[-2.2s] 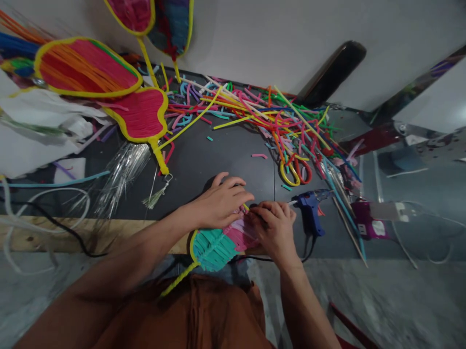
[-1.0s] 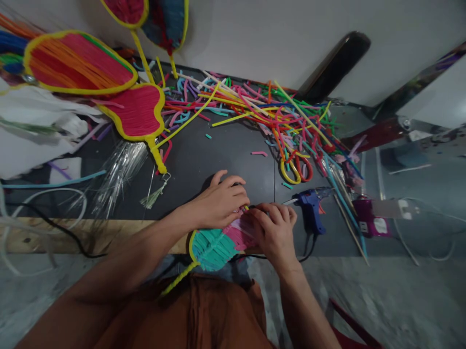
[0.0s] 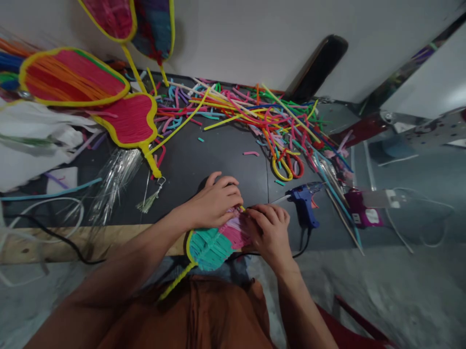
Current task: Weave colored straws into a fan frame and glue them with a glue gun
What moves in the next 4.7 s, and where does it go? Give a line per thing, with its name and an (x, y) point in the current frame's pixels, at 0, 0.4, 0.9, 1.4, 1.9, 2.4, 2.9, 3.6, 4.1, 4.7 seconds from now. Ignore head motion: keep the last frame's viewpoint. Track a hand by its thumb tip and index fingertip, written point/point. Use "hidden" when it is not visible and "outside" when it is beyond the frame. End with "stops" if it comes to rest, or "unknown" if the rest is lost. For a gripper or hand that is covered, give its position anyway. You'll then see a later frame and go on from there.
blue glue gun: (303, 203) (303, 197) (305, 196) (293, 213) (277, 236) (278, 236) (281, 241) (323, 210) stops
left hand: (235, 212)/(240, 208) (237, 212)/(244, 209) (234, 211)/(245, 204) (235, 211)/(244, 203) (235, 211)/(243, 206) (235, 211)/(244, 205) (235, 211)/(244, 206) (234, 211)/(245, 199) stops
right hand: (249, 217)/(246, 213) (291, 213)/(294, 201) (305, 204)/(314, 189) unknown

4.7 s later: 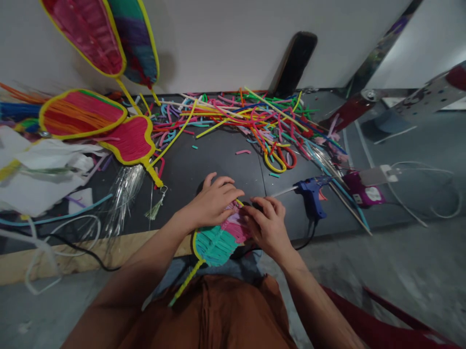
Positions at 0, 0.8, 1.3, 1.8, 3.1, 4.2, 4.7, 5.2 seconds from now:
left hand: (235, 208)/(243, 196) (235, 208)/(243, 197) (234, 208)/(242, 196) (234, 208)/(243, 196) (234, 207)/(243, 195) (222, 213)/(231, 197) (234, 239)/(240, 221) (236, 235)/(240, 216)

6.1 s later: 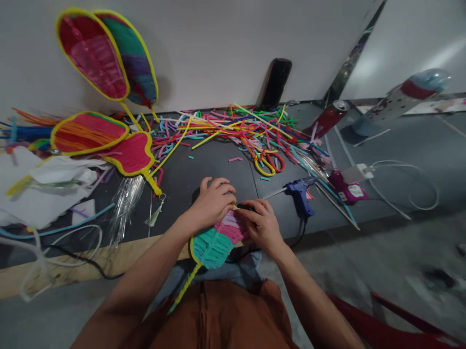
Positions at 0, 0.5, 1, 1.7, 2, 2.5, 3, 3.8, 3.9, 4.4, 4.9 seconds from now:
pink and teal woven fan: (220, 231) (220, 231) (220, 231) (220, 231) (221, 231) (219, 229) (217, 230) (215, 230) (204, 225) (181, 213) (186, 211)
left hand: (230, 203)/(233, 206) (230, 204)/(234, 207) (230, 205)/(234, 207) (230, 204)/(233, 207) (230, 204)/(234, 207) (209, 199)/(221, 190) (189, 272)/(198, 258) (184, 298)/(191, 289) (178, 296)/(185, 287) (174, 283)/(179, 271) (186, 278)/(190, 266)
right hand: (249, 216)/(235, 211) (246, 216)/(234, 210) (247, 216)/(234, 211) (245, 216)/(233, 210) (246, 215)/(235, 210) (250, 211)/(242, 205) (263, 212)/(257, 218) (272, 220)/(264, 213) (278, 221)/(272, 214) (245, 202)/(245, 202) (274, 214)/(268, 216)

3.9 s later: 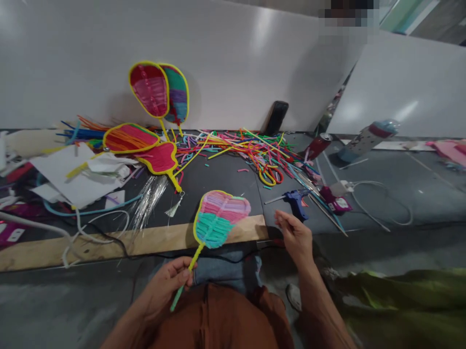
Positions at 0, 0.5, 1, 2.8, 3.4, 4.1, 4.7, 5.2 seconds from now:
pink and teal woven fan: (218, 217) (201, 204) (203, 204) stops
yellow pipe cleaner: (225, 150) (225, 150) (225, 150) (213, 155) (261, 165) (259, 246) (246, 249) (215, 236)
left hand: (195, 270)/(196, 270) (194, 257)/(193, 255) (202, 256)/(202, 253) (170, 219)/(169, 222) (171, 210)/(177, 209) (208, 218)/(212, 202) (222, 230)/(223, 226) (155, 219)/(160, 222)
right hand: (280, 218)/(274, 213) (252, 201)/(251, 202) (276, 209)/(271, 213) (222, 152)/(216, 144) (315, 169)/(305, 168) (241, 215)/(237, 217) (226, 235)/(228, 246) (265, 251)/(269, 266)

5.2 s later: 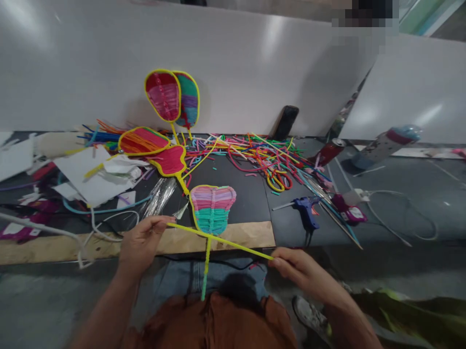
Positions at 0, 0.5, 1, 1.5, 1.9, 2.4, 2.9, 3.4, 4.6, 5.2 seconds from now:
pink and teal woven fan: (213, 209) (213, 209) (213, 209) (211, 213) (213, 214) (212, 220) (213, 221) (215, 220) stops
yellow pipe cleaner: (221, 240) (216, 222) (256, 247) (273, 199) (321, 220) (277, 185) (252, 183) (255, 182) (265, 181) (263, 180)
left hand: (164, 220)/(168, 223) (158, 215)/(155, 219) (221, 220)/(225, 223) (217, 184)/(219, 186) (211, 187)/(217, 187) (214, 191)/(218, 193) (215, 190)/(222, 190) (221, 192)/(226, 184) (223, 198)/(228, 192) (225, 196)/(225, 196)
right hand: (273, 260)/(276, 276) (340, 303)/(334, 299) (236, 227)/(223, 217) (255, 192)/(251, 190) (306, 212)/(311, 207) (255, 183)/(246, 178) (228, 189)/(224, 191) (231, 188)/(226, 191) (237, 193)/(232, 194) (235, 196)/(228, 195)

